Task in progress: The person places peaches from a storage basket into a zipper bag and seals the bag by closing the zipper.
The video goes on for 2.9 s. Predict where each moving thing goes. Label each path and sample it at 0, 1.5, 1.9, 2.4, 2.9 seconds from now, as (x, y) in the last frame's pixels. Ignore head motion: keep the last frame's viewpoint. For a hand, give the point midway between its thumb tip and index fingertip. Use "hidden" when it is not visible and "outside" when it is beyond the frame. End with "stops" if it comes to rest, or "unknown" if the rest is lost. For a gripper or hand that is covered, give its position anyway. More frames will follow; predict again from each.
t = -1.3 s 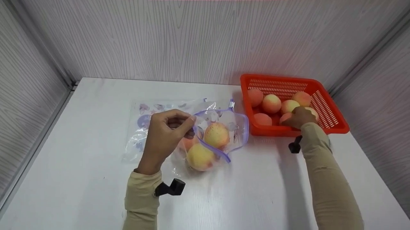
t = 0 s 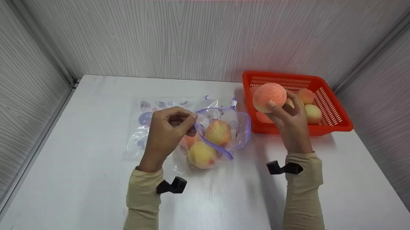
pink-red peach: (270, 97) (244, 116) (236, 121) (214, 145) (214, 145)
right hand: (271, 93) (247, 114) (238, 118) (239, 114) (270, 99)

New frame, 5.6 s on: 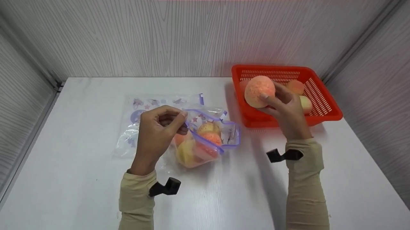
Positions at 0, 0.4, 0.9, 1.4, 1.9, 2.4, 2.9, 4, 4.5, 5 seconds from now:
orange and yellow peach: (260, 91) (244, 105) (228, 128) (222, 127) (219, 124) (216, 123) (215, 124) (211, 125) (206, 127) (203, 129)
right hand: (261, 85) (247, 101) (231, 125) (223, 124) (219, 120) stops

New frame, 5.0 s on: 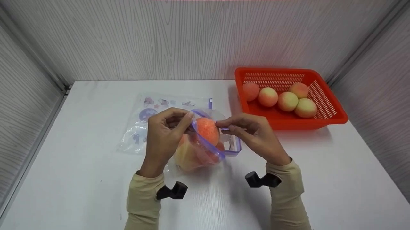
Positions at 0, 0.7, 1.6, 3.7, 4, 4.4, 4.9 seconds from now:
clear zipper bag with purple seal, holding peaches: (204, 142) (204, 142) (196, 133) (200, 138) stops
pink-red peach: (211, 153) (211, 153) (200, 146) (205, 152) stops
orange and yellow peach: (206, 132) (203, 131) (179, 122) (182, 132) stops
pale yellow peach with pink blush: (306, 108) (306, 108) (306, 108) (304, 107) (304, 109) (303, 110) (311, 99)
left hand: (191, 112) (189, 112) (164, 104) (175, 108) stops
right hand: (221, 125) (231, 129) (228, 112) (296, 104) unknown

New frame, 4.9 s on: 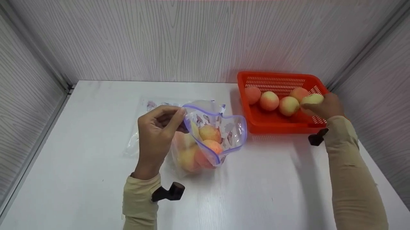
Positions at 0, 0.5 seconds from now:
pale yellow peach with pink blush: (312, 103) (301, 86)
right hand: (305, 100) (299, 82)

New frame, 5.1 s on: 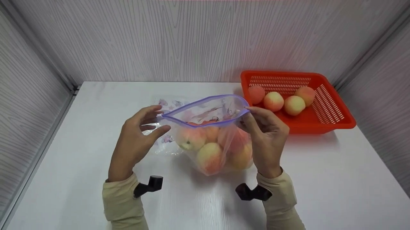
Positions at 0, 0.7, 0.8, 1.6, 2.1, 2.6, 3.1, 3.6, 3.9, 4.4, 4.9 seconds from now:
clear zipper bag with purple seal, holding peaches: (212, 137) (222, 139) (224, 139) (226, 137) (220, 141) stops
pink-red peach: (233, 138) (240, 140) (242, 140) (242, 140) hidden hidden hidden hidden hidden hidden hidden
orange and yellow peach: (210, 157) (220, 160) (223, 160) (225, 159) (224, 164) (219, 166) (220, 165) (224, 164) stops
pale yellow peach with pink blush: (191, 137) (199, 140) (202, 140) (204, 140) (202, 143) (200, 145) (201, 143) (203, 142) stops
left hand: (165, 114) (172, 115) (175, 115) (178, 112) (180, 112) (180, 113) (182, 116) (179, 114) (178, 113) (180, 112) (186, 114)
right hand: (243, 108) (275, 107) (279, 108) (284, 106) (198, 105) (184, 113) (189, 112) (201, 112) (209, 113) (219, 113) (221, 115)

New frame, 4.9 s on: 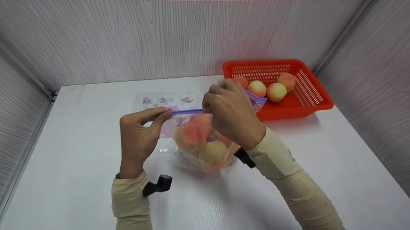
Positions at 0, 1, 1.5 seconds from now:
left hand: (169, 109) (159, 109) (158, 108)
right hand: (204, 107) (244, 100) (262, 101)

